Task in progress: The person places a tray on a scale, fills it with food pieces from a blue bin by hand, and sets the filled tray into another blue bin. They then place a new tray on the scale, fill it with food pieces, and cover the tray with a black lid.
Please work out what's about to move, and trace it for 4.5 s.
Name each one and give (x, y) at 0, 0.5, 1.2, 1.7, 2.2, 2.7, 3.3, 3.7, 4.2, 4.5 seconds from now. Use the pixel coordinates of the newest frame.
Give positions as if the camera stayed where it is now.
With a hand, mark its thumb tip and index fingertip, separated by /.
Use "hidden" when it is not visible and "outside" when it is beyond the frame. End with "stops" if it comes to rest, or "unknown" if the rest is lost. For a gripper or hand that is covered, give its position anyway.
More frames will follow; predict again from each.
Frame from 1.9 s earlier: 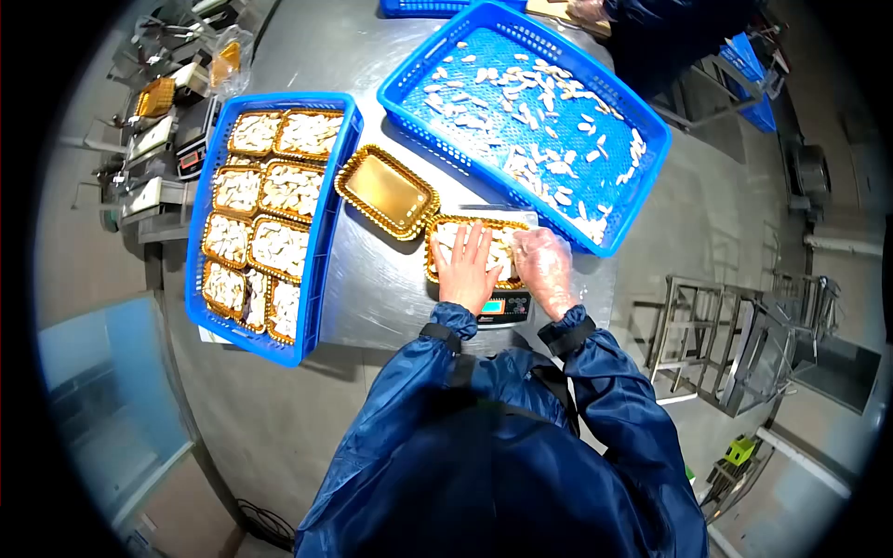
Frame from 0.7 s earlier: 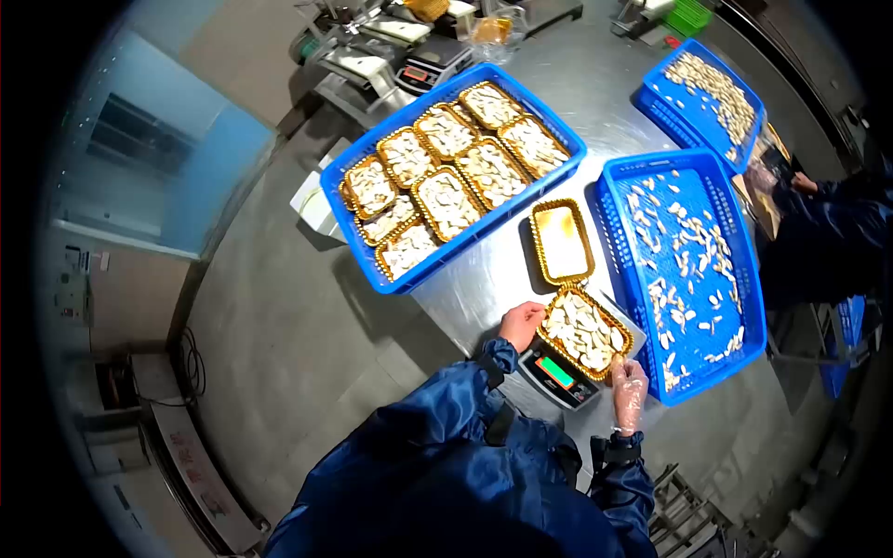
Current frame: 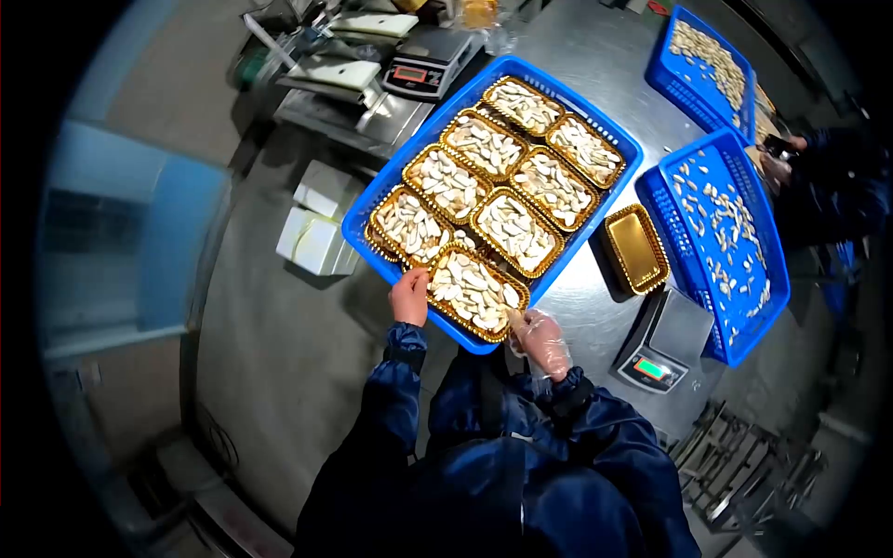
gold plastic tray: (635, 250) (635, 250) (638, 248) (635, 244) (657, 296) (667, 351) stops
left hand: (424, 270)/(422, 267) (428, 257)/(426, 254) (428, 260)/(425, 252) (605, 299)/(602, 295) (645, 276)/(638, 264) (631, 333)/(622, 318) (644, 337)/(640, 332) (641, 297)/(636, 292) (646, 295)/(642, 293) (680, 276)/(673, 255)
right hand: (510, 312)/(515, 328) (503, 312)/(515, 325) (634, 274)/(639, 284) (637, 272)/(636, 275) (675, 333)/(684, 318) (756, 300)/(761, 298) (752, 211)/(752, 205) (720, 189)/(719, 177) (679, 210)/(670, 200) (721, 284)/(716, 255)

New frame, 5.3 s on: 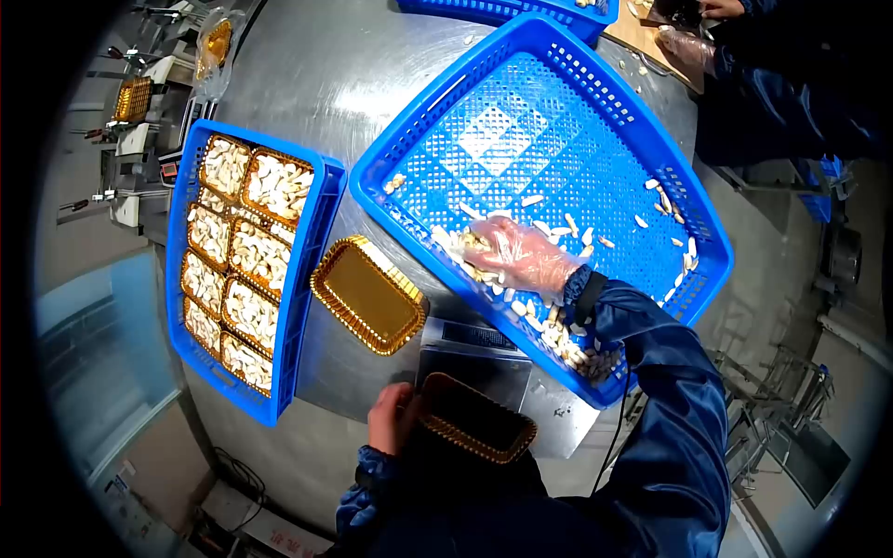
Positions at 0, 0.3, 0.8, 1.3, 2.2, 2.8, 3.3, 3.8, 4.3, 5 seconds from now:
gold plastic tray: (474, 417) (478, 409) (477, 356) (468, 393) stops
handful of white food slices: (477, 250) (475, 237) (480, 363) (466, 395) (457, 399) (457, 399) hidden hidden hidden hidden
left hand: (420, 397)/(412, 388) (422, 391)/(417, 392) (415, 346)/(413, 353) (406, 386)/(405, 388) (355, 418)/(357, 414) (394, 435)/(393, 432) (400, 435)/(397, 429) (388, 446)/(385, 440) (402, 449)/(399, 443) (404, 437)/(401, 430)
right hand: (505, 266)/(463, 251) (498, 252)/(468, 237) (493, 384)/(459, 324) (493, 252)/(480, 247) (429, 280)/(432, 279) (435, 311)/(438, 299) (569, 395)/(570, 381) (559, 289)/(572, 274) (576, 286)/(580, 281) (580, 396)/(575, 388)

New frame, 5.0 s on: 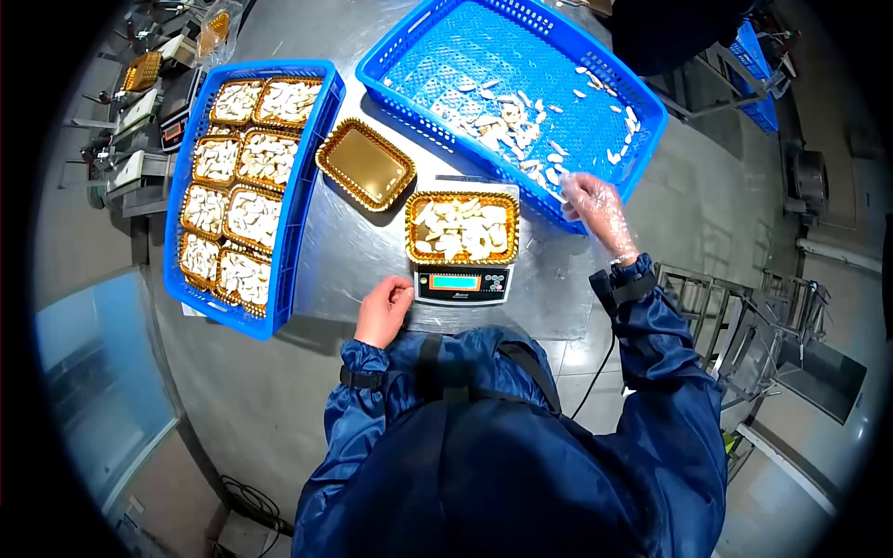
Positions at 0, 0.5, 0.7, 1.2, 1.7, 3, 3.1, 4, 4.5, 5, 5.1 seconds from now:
left hand: (409, 287)/(406, 284) (412, 283)/(408, 279) (412, 282)/(408, 276) (410, 278)/(404, 274) (395, 274)/(391, 269) (403, 253)/(392, 228) (407, 253)/(394, 226) (406, 245)/(405, 213) (434, 231)/(437, 199) (428, 212)/(422, 205) (427, 213)/(421, 205)
right hand: (565, 179)/(560, 186) (545, 223)/(542, 233) (547, 225)/(544, 235) (577, 185)/(576, 193) (567, 166)/(573, 165) (523, 234)/(518, 246) (518, 233)/(513, 243) (437, 250)/(422, 242) (479, 219)/(479, 204) (466, 220)/(471, 215) (450, 221)/(461, 217)

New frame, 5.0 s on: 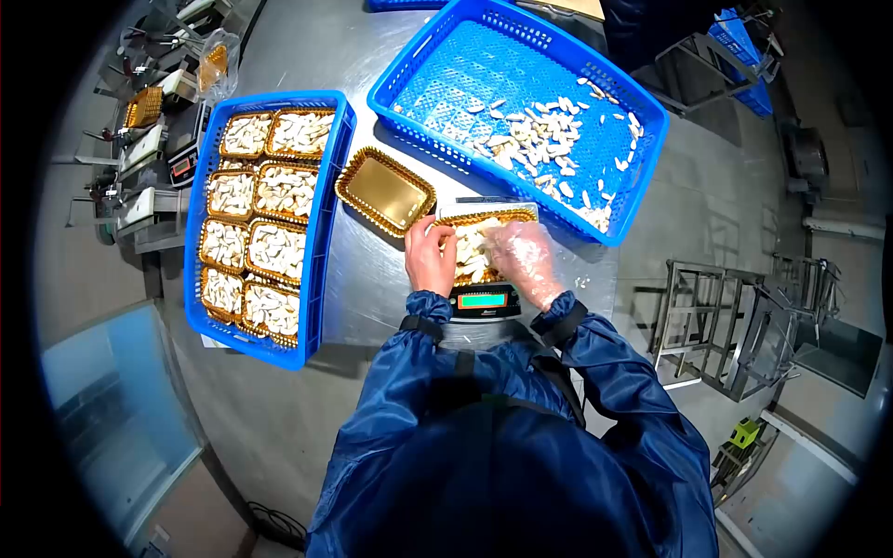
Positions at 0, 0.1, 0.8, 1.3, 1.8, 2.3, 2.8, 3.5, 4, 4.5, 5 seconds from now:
left hand: (453, 235)/(447, 229) (452, 236)/(446, 229) (443, 236)/(439, 226) (448, 249)/(441, 219) (477, 269)/(458, 228) (472, 269)/(456, 227) (478, 269)/(488, 242) (487, 266)/(481, 233) (483, 257)/(479, 225) (480, 255)/(481, 242) (475, 253)/(475, 238)
right hand: (491, 241)/(496, 236) (475, 243)/(485, 239) (474, 239)/(478, 234) (475, 254)/(477, 250) (482, 238)/(487, 234) (483, 236)/(484, 225) (511, 270)/(514, 265) (498, 231)/(510, 223) (499, 228)/(507, 222) (498, 232)/(507, 224) (500, 233)/(498, 237)

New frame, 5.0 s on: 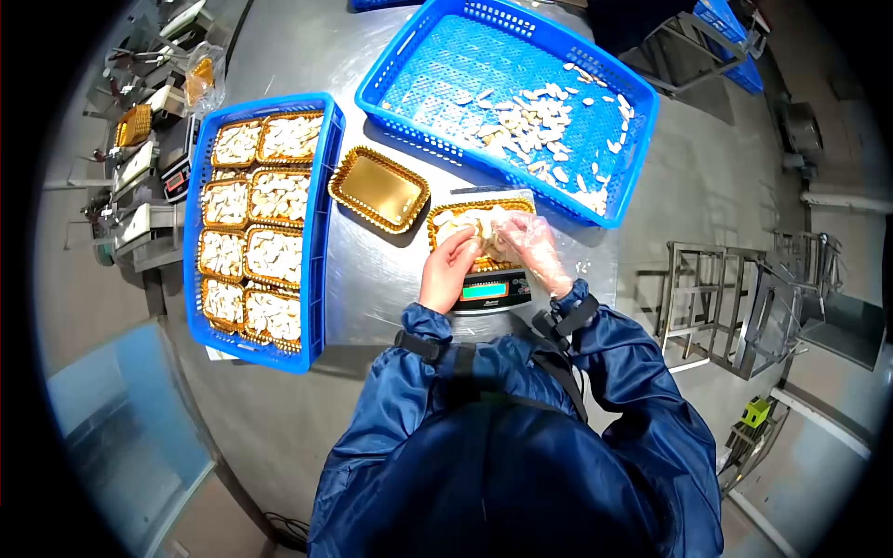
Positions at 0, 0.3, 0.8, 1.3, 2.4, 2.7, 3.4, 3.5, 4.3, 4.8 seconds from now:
single white food slice: (477, 233) (492, 252) (533, 274) (563, 273) (611, 282) (615, 284) (618, 284) (618, 283) (617, 284) (509, 250)
small metal blade: hidden hidden (555, 246) (599, 261) (628, 283) (631, 286) (632, 286) (633, 282) (631, 283) (587, 274)
left hand: (472, 243)/(472, 228) (492, 254)/(492, 238) (529, 276)/(532, 268) (564, 275)/(562, 262) (613, 283)/(610, 270) (616, 286)/(614, 272) (619, 287)/(617, 272) (619, 287)/(617, 272) (615, 288)/(614, 273) (503, 253)/(500, 242)
right hand: (496, 220)/(494, 225) (554, 245)/(543, 238) (568, 253)/(572, 243) (605, 261)/(601, 263) (635, 281)/(632, 277) (638, 281)/(634, 279) (640, 279)/(636, 277) (638, 278)/(634, 275) (640, 275)/(633, 276) (589, 266)/(587, 269)

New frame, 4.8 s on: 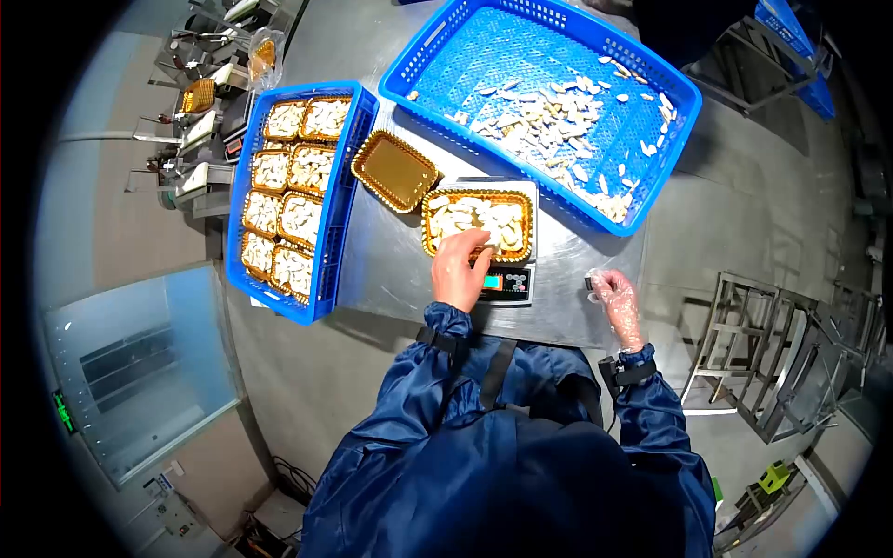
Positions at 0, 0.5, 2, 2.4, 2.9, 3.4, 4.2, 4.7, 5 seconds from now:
small metal blade: (590, 283) (557, 266) hidden hidden hidden hidden hidden hidden hidden
left hand: (484, 243)/(482, 231) (451, 211)/(454, 201) (478, 227)/(470, 193) (494, 242)/(483, 197) (496, 245)/(492, 209) (500, 248)/(494, 208) (463, 243)/(444, 205) (452, 254)/(442, 219) (461, 257)/(454, 221)
right hand: (593, 275)/(593, 278) (563, 254)/(562, 258) (586, 223)/(584, 225) (593, 235)/(598, 230) (511, 240)/(522, 235) (520, 200)/(527, 197) (508, 223)/(517, 223) (459, 222)/(461, 214) (480, 226)/(482, 221)

